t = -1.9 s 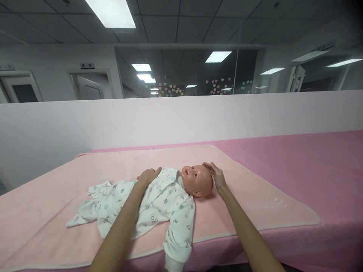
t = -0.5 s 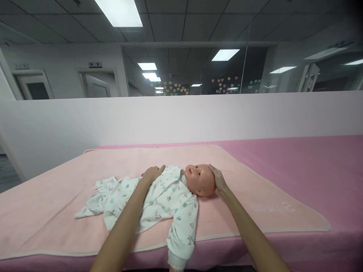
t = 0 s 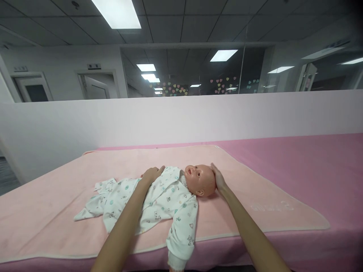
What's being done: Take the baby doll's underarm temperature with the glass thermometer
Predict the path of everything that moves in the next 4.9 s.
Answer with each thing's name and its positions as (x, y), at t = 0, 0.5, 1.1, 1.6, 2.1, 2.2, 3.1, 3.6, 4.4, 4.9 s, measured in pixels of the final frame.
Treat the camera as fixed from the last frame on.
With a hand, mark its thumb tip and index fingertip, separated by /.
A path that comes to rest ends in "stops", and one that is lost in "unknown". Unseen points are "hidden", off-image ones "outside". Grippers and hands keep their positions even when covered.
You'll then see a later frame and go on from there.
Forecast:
left hand: (165, 167)/(160, 177) (165, 167)/(160, 177) (164, 167)/(160, 176) (164, 167)/(160, 176) (165, 167)/(160, 176) (165, 167)/(160, 176) (165, 167)/(160, 177) (165, 167)/(160, 176) (180, 181)/(179, 177) unknown
right hand: (212, 162)/(203, 167) (212, 162)/(205, 166) (214, 163)/(207, 165) (212, 163)/(204, 167) (210, 164)/(202, 167) (213, 163)/(206, 166) (210, 164)/(204, 168) (209, 164)/(204, 169) (209, 166)/(205, 170) (174, 175)/(171, 178)

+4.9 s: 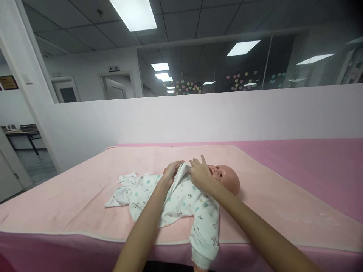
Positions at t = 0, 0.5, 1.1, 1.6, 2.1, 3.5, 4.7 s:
glass thermometer with blue end: hidden (203, 155) (191, 162) (191, 162) (191, 155) (194, 156) (240, 208)
right hand: (194, 173)/(191, 175) (216, 158)/(212, 164) (214, 160)/(208, 161) (213, 162)/(209, 160) (214, 158)/(210, 158) (218, 153)/(217, 168) (259, 208)/(256, 211)

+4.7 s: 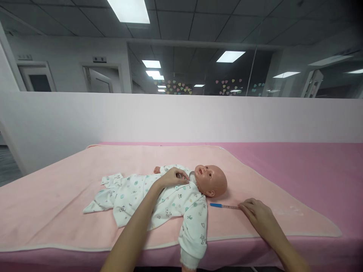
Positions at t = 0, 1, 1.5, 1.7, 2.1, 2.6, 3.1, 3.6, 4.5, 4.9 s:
left hand: (190, 183)/(190, 182) (186, 176)/(187, 176) (187, 179)/(190, 177) (187, 178)/(189, 176) (187, 176)/(188, 177) (186, 179)/(188, 179) (186, 179)/(187, 181) (186, 179)/(187, 175) (176, 187)/(181, 176) (174, 185)/(176, 181)
right hand: (242, 205)/(239, 207) (192, 183)/(190, 175) (190, 180)/(187, 177) (190, 180)/(187, 177) (190, 180)/(188, 175) (190, 180)/(189, 177) (191, 180)/(188, 181) (189, 182)/(187, 178) (188, 184)/(180, 180) (182, 181)/(176, 183)

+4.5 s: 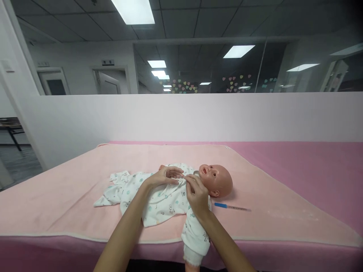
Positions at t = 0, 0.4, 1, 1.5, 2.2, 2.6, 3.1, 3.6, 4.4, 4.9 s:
left hand: (179, 185)/(184, 174) (178, 183)/(179, 179) (175, 179)/(177, 177) (174, 181)/(177, 178) (177, 182)/(179, 180) (177, 185)/(179, 180) (177, 183)/(181, 175) (177, 184)/(178, 179) (177, 187)/(177, 184) (159, 198)/(165, 186)
right hand: (191, 182)/(183, 178) (185, 179)/(180, 181) (180, 186)/(175, 186) (180, 185)/(174, 183) (181, 180)/(177, 180) (182, 181)/(177, 180) (182, 180)/(177, 180) (182, 180)/(178, 180) (183, 182)/(178, 182) (173, 189)/(170, 189)

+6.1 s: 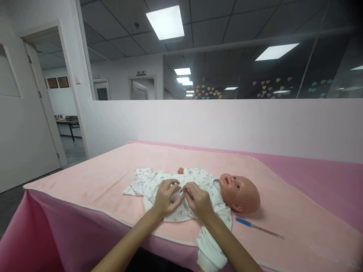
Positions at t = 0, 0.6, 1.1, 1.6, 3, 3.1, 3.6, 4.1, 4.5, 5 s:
left hand: (181, 194)/(181, 191) (182, 194)/(182, 191) (181, 193)/(182, 191) (179, 194)/(181, 192) (175, 190)/(180, 186) (180, 191)/(183, 188) (181, 191)/(181, 190) (180, 191)/(180, 192) (171, 192)/(174, 186) (170, 188)/(174, 181)
right hand: (187, 190)/(183, 190) (187, 191)/(183, 191) (187, 188)/(183, 186) (186, 190)/(183, 190) (188, 187)/(191, 192) (188, 187)/(191, 192) (195, 187)/(194, 190) (204, 184)/(200, 185) (211, 185)/(210, 178) (271, 230)/(270, 236)

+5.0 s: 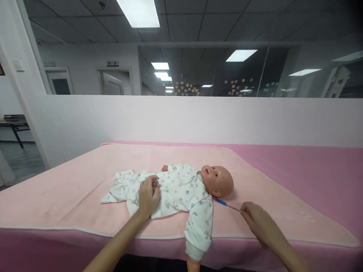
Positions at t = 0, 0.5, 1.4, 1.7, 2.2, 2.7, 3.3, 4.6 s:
glass thermometer with blue end: (233, 208) (227, 203) (221, 201) (220, 202) (181, 164) (191, 168) (204, 172) (202, 176)
left hand: (155, 189)/(158, 182) (156, 191)/(161, 183) (156, 190)/(162, 185) (157, 190)/(162, 186) (157, 191)/(161, 189) stops
right hand: (243, 209)/(243, 214) (226, 194)/(227, 208) (213, 195)/(218, 210) (211, 196)/(219, 210) (187, 145)/(178, 158) unknown

